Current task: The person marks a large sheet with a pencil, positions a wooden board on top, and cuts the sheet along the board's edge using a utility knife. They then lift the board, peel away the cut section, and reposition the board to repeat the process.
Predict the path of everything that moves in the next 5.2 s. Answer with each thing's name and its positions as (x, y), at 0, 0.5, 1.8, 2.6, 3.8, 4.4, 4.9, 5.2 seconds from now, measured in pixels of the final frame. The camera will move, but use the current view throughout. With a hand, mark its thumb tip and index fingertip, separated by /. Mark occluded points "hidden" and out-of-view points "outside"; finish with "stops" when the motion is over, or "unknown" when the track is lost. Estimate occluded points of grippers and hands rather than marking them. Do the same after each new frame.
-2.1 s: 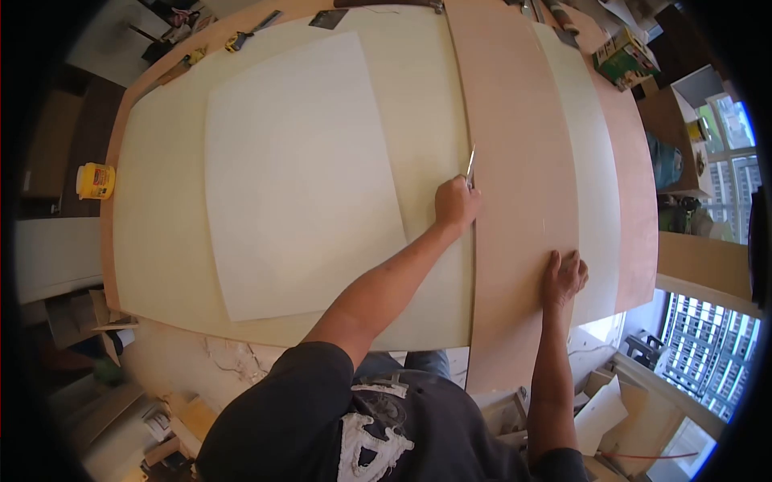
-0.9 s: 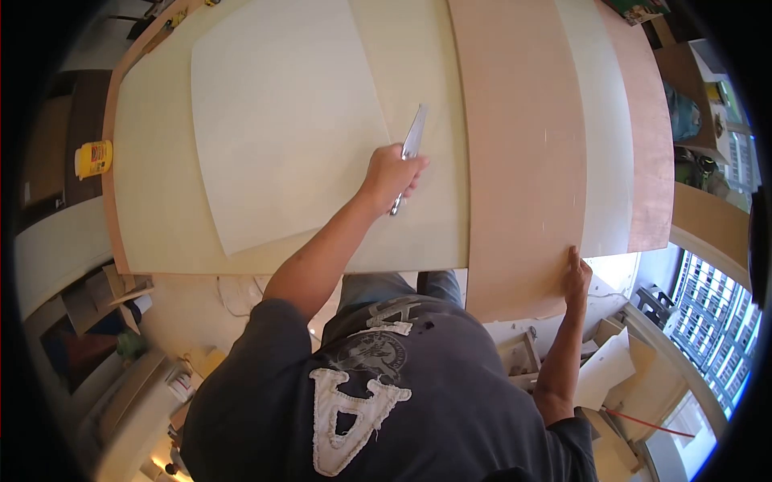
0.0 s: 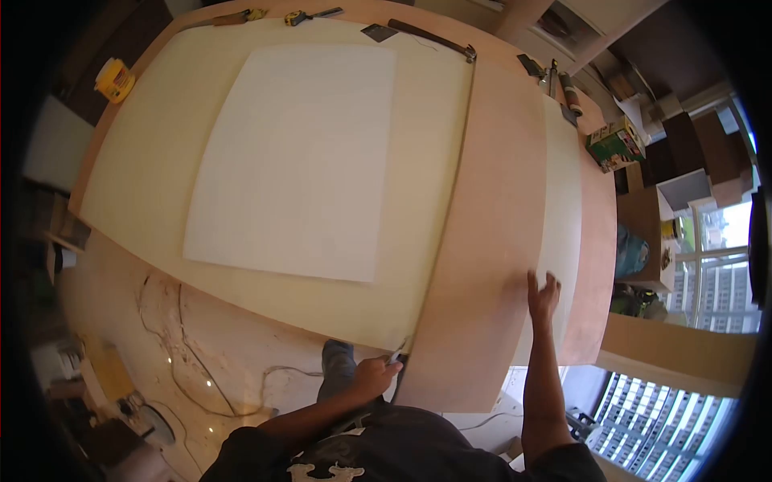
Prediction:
metal utility knife: (393, 358) (403, 362) stops
left hand: (399, 367)/(392, 365) (414, 366)/(405, 370) (420, 374)/(413, 362) (418, 376)/(417, 366) (418, 373)/(414, 363) stops
right hand: (528, 275)/(549, 275) (525, 215)/(541, 225) (445, 191)/(471, 166) (450, 188)/(470, 165) stops

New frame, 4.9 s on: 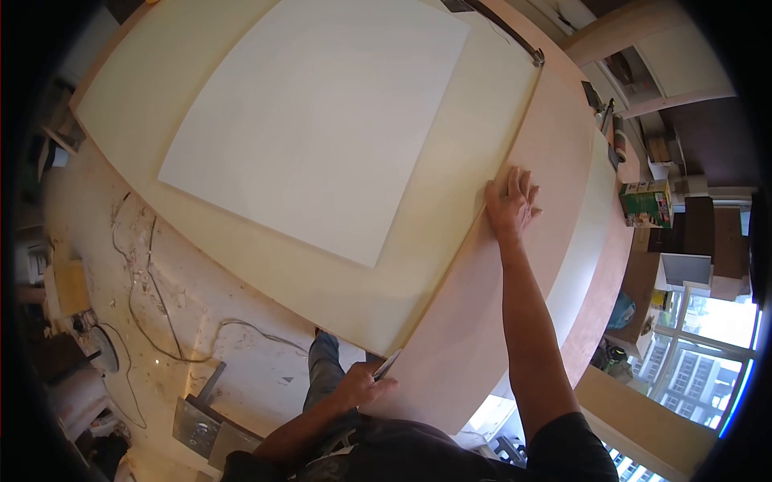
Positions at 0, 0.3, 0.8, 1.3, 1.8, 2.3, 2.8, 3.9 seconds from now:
metal utility knife: (384, 368) (383, 369) (378, 375) (379, 373) (435, 316) (513, 114) (545, 69) (537, 76)
long plywood board: (521, 235) (518, 235) (511, 254) (502, 257) (502, 222) stops
left hand: (396, 385)/(391, 370) (394, 385)/(386, 368) (389, 388)/(386, 379) (389, 386)/(385, 377) (451, 342)/(447, 318) (509, 130)/(507, 111) (544, 79)/(538, 72) (543, 84)/(538, 71)
right hand: (491, 186)/(518, 170) (491, 182)/(516, 168) (490, 198)/(513, 179) (492, 198)/(513, 180) (510, 202)/(532, 188) (519, 201)/(534, 182) stops

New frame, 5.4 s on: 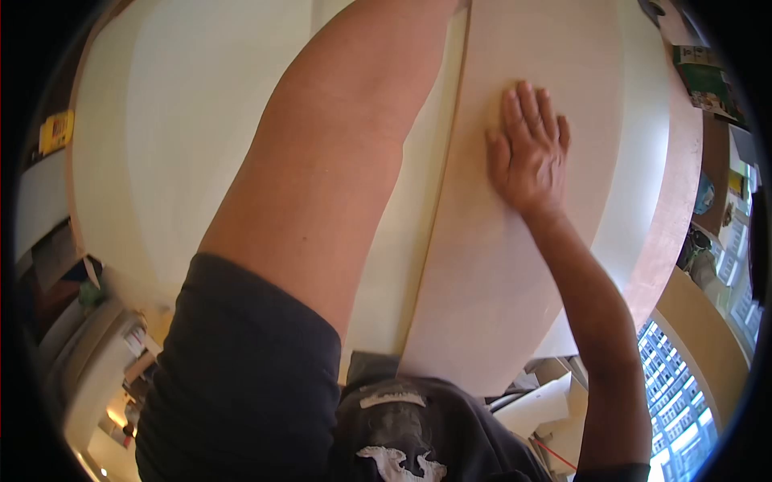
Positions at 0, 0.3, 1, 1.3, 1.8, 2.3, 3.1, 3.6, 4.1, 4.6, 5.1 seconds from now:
metal utility knife: hidden hidden hidden (358, 377) hidden hidden hidden (417, 72) outside outside hidden

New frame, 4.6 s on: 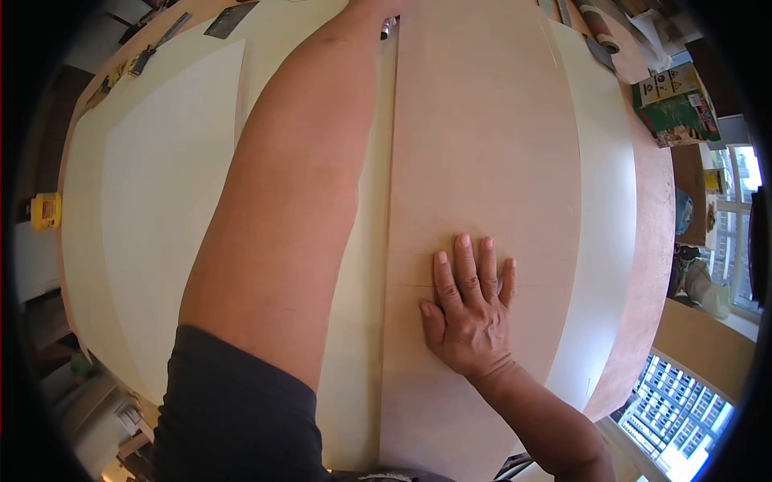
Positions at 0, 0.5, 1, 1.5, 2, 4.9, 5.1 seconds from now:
metal utility knife: (388, 24) hidden hidden hidden hidden hidden (398, 176)
left hand: (409, 1)/outside (412, 4)/(408, 2) (400, 108)/(394, 96) (375, 431)/(358, 397) outside unknown
right hand: (432, 302)/(442, 253) (431, 301)/(440, 253) (429, 302)/(438, 258) (425, 294)/(436, 248) (425, 288)/(433, 243) unknown

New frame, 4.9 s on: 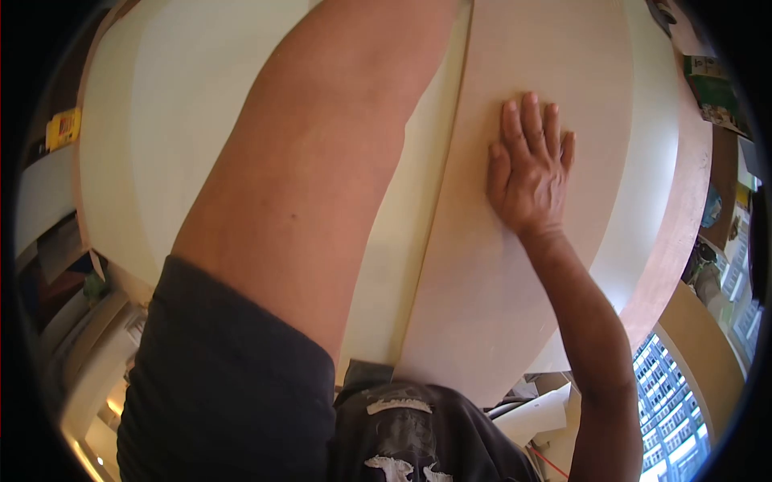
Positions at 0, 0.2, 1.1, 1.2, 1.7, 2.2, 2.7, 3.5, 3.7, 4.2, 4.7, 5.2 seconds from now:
metal utility knife: hidden (467, 47) (440, 110) (435, 120) (409, 182) hidden hidden hidden hidden hidden hidden (376, 322)

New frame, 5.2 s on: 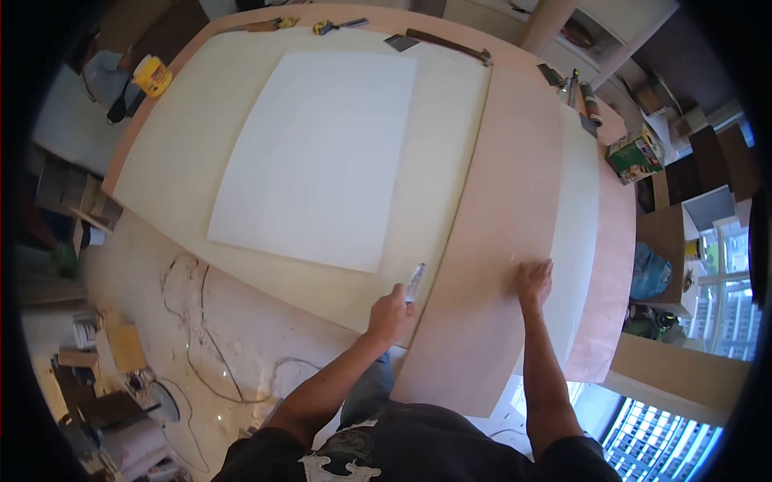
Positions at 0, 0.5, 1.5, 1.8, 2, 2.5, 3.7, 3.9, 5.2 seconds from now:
metal utility knife: (413, 286) (394, 301) (310, 285) (313, 271) (314, 263) (330, 246) (356, 174) (354, 173) (456, 188)
long plywood board: (504, 229) (482, 223) (398, 202) (394, 202) (396, 197) (397, 190) (375, 199) (372, 205) (395, 176)
left hand: (409, 303)/(401, 296) (394, 313)/(387, 311) (308, 302)/(304, 300) (312, 279)/(310, 279) (318, 266)/(314, 268) (334, 243)/(332, 238) (367, 171)/(366, 167) (367, 171)/(365, 167) (469, 192)/(467, 187)
right hand: (524, 265)/(552, 259) (503, 265)/(526, 267) (419, 261)/(441, 246) (408, 255)/(437, 242) (413, 265)/(446, 251) (408, 375)/(411, 380) (390, 358)/(393, 349) (391, 358)/(396, 348) (395, 359)/(408, 350)

